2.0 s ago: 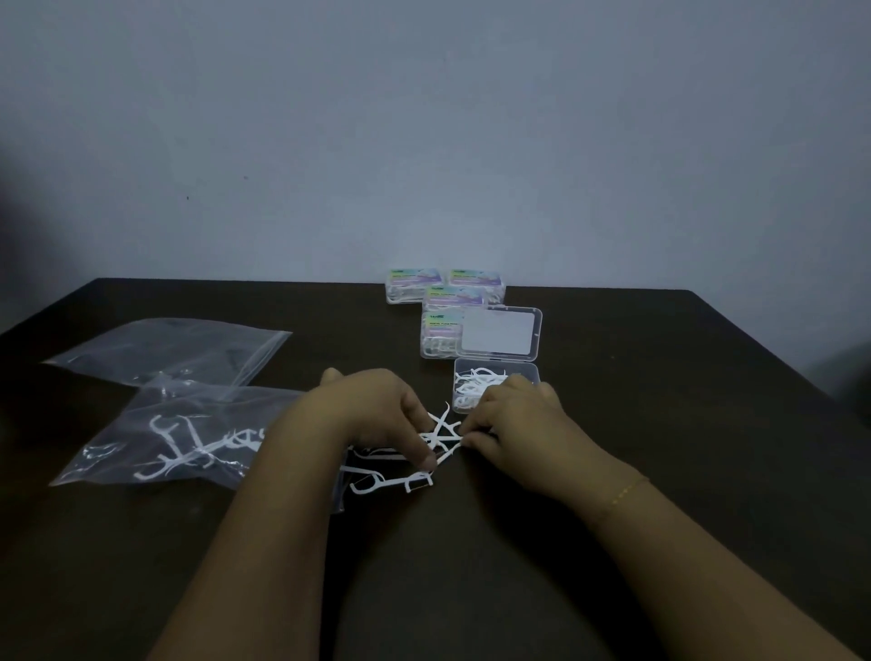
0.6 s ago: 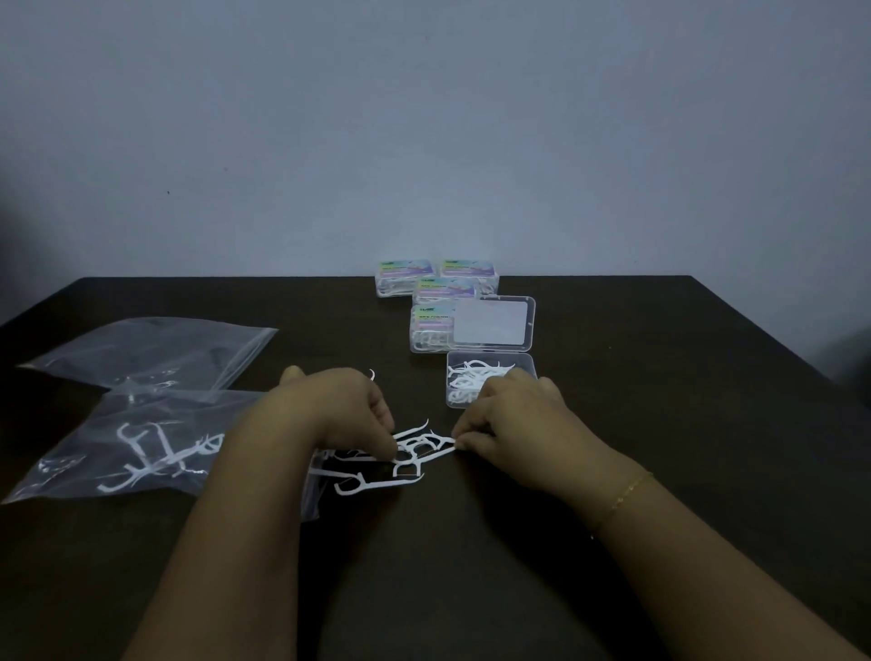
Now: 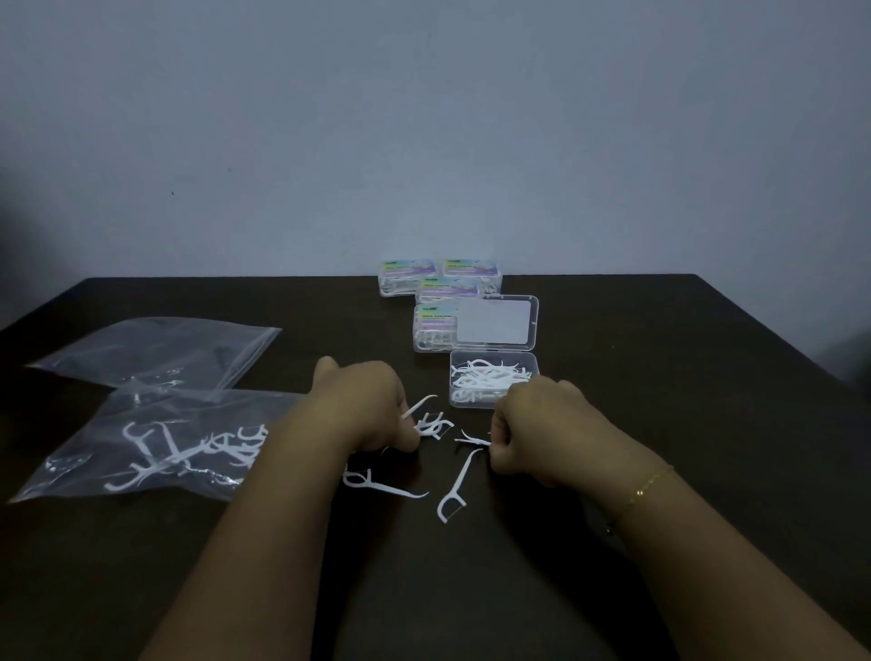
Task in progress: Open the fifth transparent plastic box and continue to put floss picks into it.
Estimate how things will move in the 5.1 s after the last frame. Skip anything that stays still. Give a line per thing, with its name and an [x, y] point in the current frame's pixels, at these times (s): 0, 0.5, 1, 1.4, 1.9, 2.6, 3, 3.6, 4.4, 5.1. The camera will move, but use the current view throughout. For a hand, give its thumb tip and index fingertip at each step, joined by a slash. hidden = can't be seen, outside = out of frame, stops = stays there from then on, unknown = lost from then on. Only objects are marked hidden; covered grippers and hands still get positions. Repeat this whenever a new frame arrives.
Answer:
bunch of white floss picks: [422, 421] [425, 394] [427, 371] [426, 349] [499, 361] hidden hidden hidden hidden hidden
a few white floss picks: [476, 442] [484, 384] [495, 349] hidden hidden hidden hidden hidden hidden hidden
pair of white floss picks: hidden [534, 448] [534, 448] [534, 448] [534, 448] [534, 448] [534, 448] [513, 438] [481, 448] [499, 445]
bunch of white floss picks: hidden hidden hidden hidden hidden hidden [381, 468] [391, 456] [408, 432] [413, 430]
left hand: [418, 429]/[402, 428] [426, 411]/[414, 416] [426, 381]/[428, 387] [404, 354]/[423, 354] [485, 342]/[500, 319] [479, 379]/[469, 345] [438, 388]/[434, 353] [379, 477]/[396, 410] [404, 438]/[402, 405] [389, 424]/[378, 420]
right hand: [484, 436]/[490, 443] [485, 401]/[487, 417] [503, 351]/[502, 360] [504, 337]/[502, 350] [528, 322]/[527, 338] [510, 351]/[510, 376] [523, 398]/[531, 364] [509, 451]/[513, 446] [479, 453]/[489, 441] [514, 451]/[525, 431]

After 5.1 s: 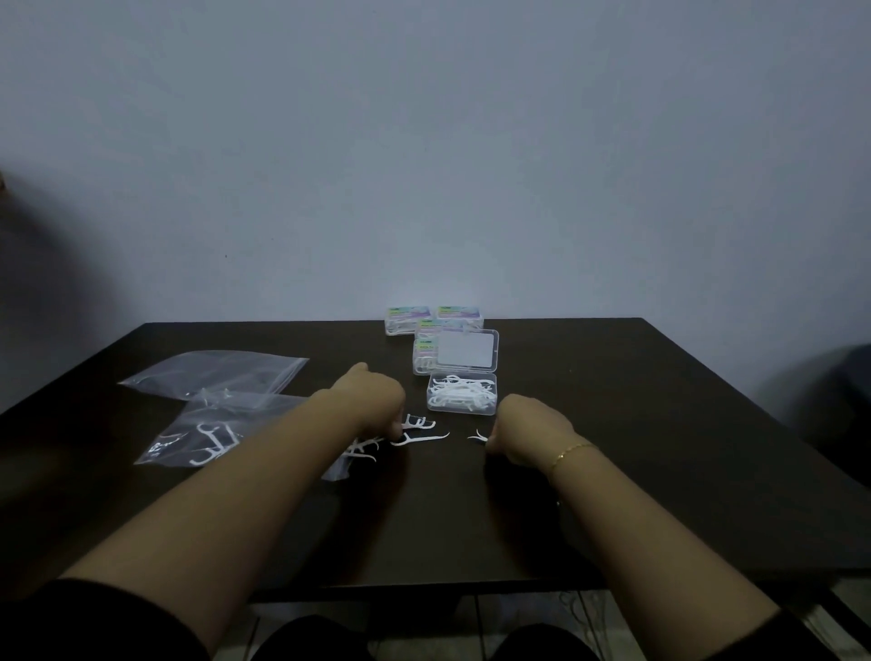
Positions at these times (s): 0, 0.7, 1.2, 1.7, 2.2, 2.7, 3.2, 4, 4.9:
pair of white floss picks: [480, 438] [482, 440] [484, 441] [481, 440] [483, 420] [457, 366] hidden hidden hidden
bunch of white floss picks: [415, 429] [430, 439] [435, 439] [439, 437] [437, 412] [439, 353] [473, 384] hidden hidden
left hand: [397, 423]/[388, 422] [400, 457]/[418, 429] [426, 460]/[430, 432] [422, 432]/[417, 427] [419, 421]/[418, 416] [426, 359]/[430, 353] [453, 380]/[458, 370] [459, 380]/[456, 342] [461, 386]/[456, 371]
right hand: [490, 440]/[500, 428] [494, 446]/[502, 435] [491, 448]/[502, 435] [488, 448]/[500, 426] [498, 433]/[498, 436] [465, 364]/[463, 368] [510, 366]/[502, 366] [488, 383]/[489, 364] [497, 371]/[492, 360]

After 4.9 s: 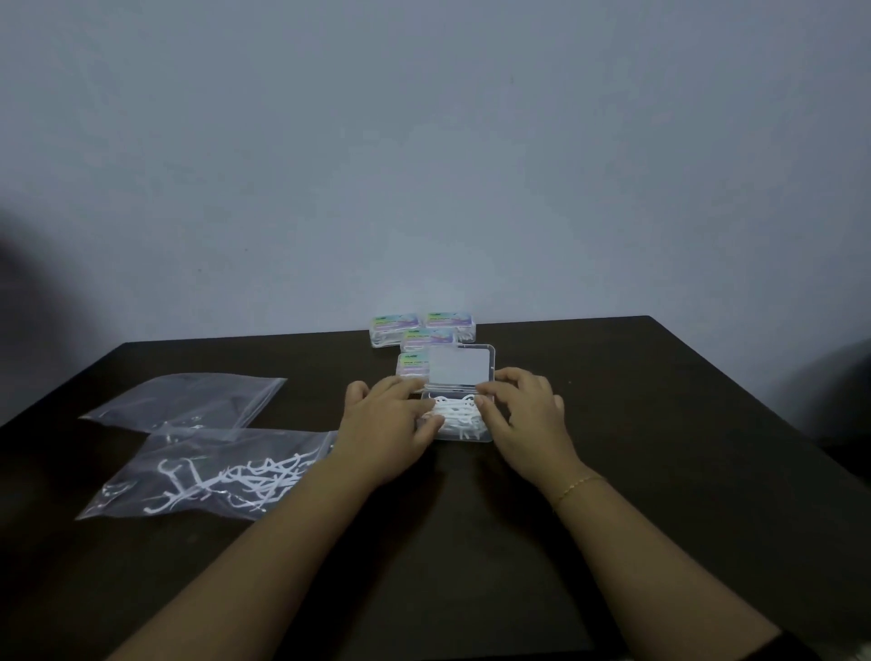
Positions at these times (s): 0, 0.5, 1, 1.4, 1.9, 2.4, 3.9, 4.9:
clear zip bag: [211, 473] [227, 508] [201, 533] [210, 505] [202, 515] [200, 522] [265, 455] [263, 456]
pile of white floss picks: [245, 481] [245, 481] [245, 481] [255, 497] [253, 510] [236, 522] [353, 517] [362, 530]
left hand: [441, 411]/[438, 392] [279, 536]/[314, 405] [305, 531]/[323, 393] [289, 531]/[304, 393] [287, 528]/[314, 391] [206, 529]/[268, 407] [219, 372]/[324, 267] [208, 375]/[304, 272]
right hand: [482, 392]/[477, 378] [386, 469]/[370, 453] [359, 474]/[353, 469] [339, 453]/[337, 442] [314, 506]/[324, 457] [312, 523]/[326, 466] [371, 506]/[372, 445] [389, 488]/[361, 471]

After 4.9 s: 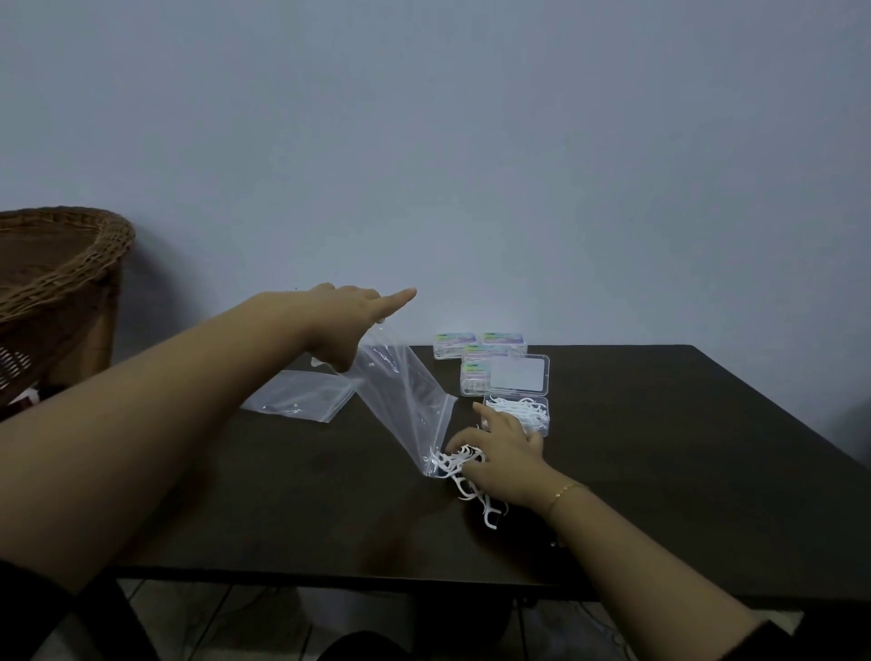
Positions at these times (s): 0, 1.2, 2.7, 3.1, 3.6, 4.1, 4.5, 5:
clear zip bag: [403, 398] [377, 440] [318, 405] [317, 402] [306, 404] stops
pile of white floss picks: [460, 469] [460, 458] [460, 458] [460, 458] [460, 458] [480, 464] [480, 470] [477, 481]
left hand: [338, 355]/[411, 282] [314, 447]/[364, 353] [251, 369]/[273, 373] [271, 379]/[284, 354] [347, 393]/[353, 369] [484, 469]/[444, 439] [459, 453]/[462, 444] [457, 434]/[458, 435]
right hand: [464, 461]/[441, 447] [437, 417]/[432, 414] [354, 452]/[369, 443] [335, 446]/[339, 421] [386, 418]/[385, 410] [511, 477]/[510, 442] [504, 461]/[502, 456] [496, 446]/[492, 436]

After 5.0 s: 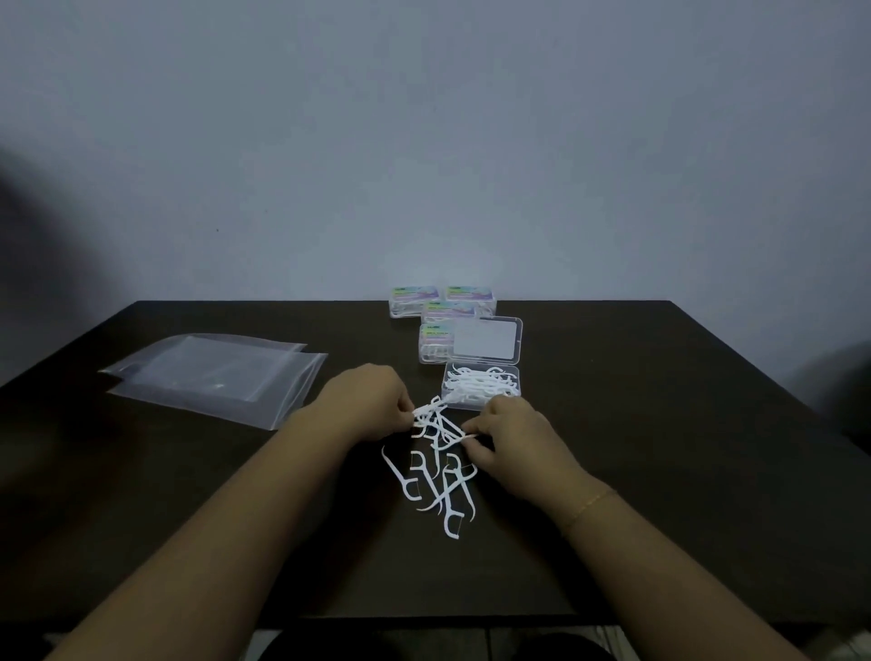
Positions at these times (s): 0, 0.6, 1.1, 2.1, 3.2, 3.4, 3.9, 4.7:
tangled bunch of white floss picks: [426, 414] [404, 385] [421, 384] [425, 369] [463, 346] [465, 348] [472, 350] [456, 344]
a few white floss picks: [455, 432] [468, 408] [481, 373] hidden hidden hidden hidden hidden
left hand: [412, 413]/[414, 414] [392, 391]/[396, 378] [409, 389]/[409, 366] [412, 371]/[418, 362] [457, 342]/[461, 340] [455, 345]/[458, 341] [442, 354]/[450, 348] [444, 341]/[456, 337]
right hand: [458, 430]/[454, 415] [483, 417]/[469, 415] [500, 385]/[491, 372] [489, 345]/[481, 336] [484, 345]/[474, 339] [484, 344]/[476, 339] [498, 338]/[490, 339] [483, 342]/[472, 340]

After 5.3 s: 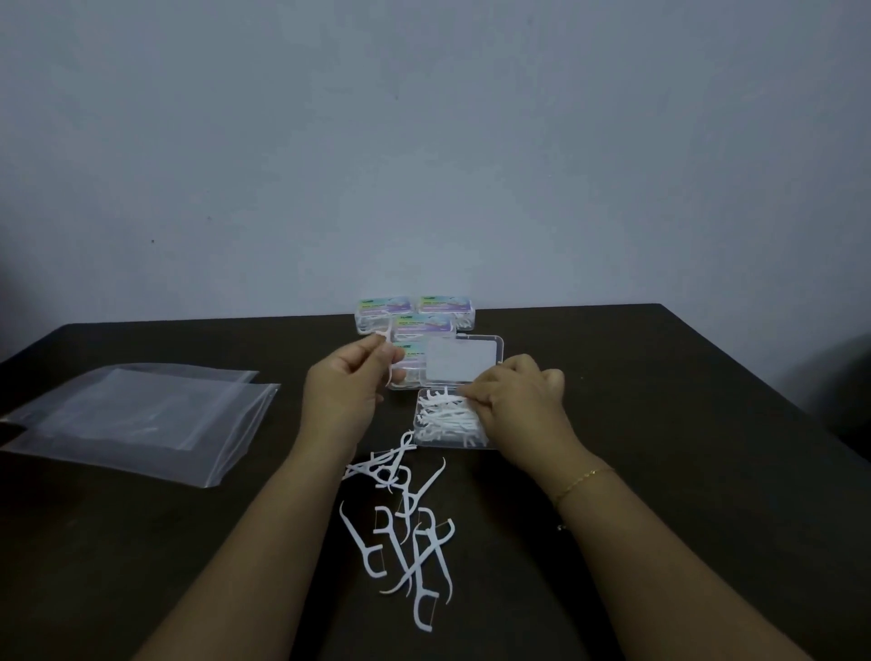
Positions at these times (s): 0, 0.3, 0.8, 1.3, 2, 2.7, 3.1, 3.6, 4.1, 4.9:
small bunch of white floss picks: hidden hidden hidden hidden hidden [386, 460] [383, 457] [386, 437] [370, 413] [448, 388]
a few white floss picks: hidden hidden hidden hidden hidden [416, 494] [408, 487] [420, 480] [432, 421] [469, 377]
left hand: [388, 342]/[395, 334] [441, 380]/[455, 358] [439, 389]/[427, 365] [427, 384]/[430, 391] [437, 392]/[432, 376] [373, 474]/[373, 448] [363, 469]/[355, 467] [374, 464]/[356, 455] [367, 441]/[353, 439] [437, 387]/[448, 376]
right hand: [462, 385]/[448, 373] [467, 370]/[456, 341] [475, 374]/[463, 368] [477, 377]/[461, 373] [474, 385]/[462, 385] [423, 458]/[406, 447] [412, 469]/[435, 470] [432, 462]/[435, 463] [438, 439]/[437, 442] [479, 368]/[470, 342]

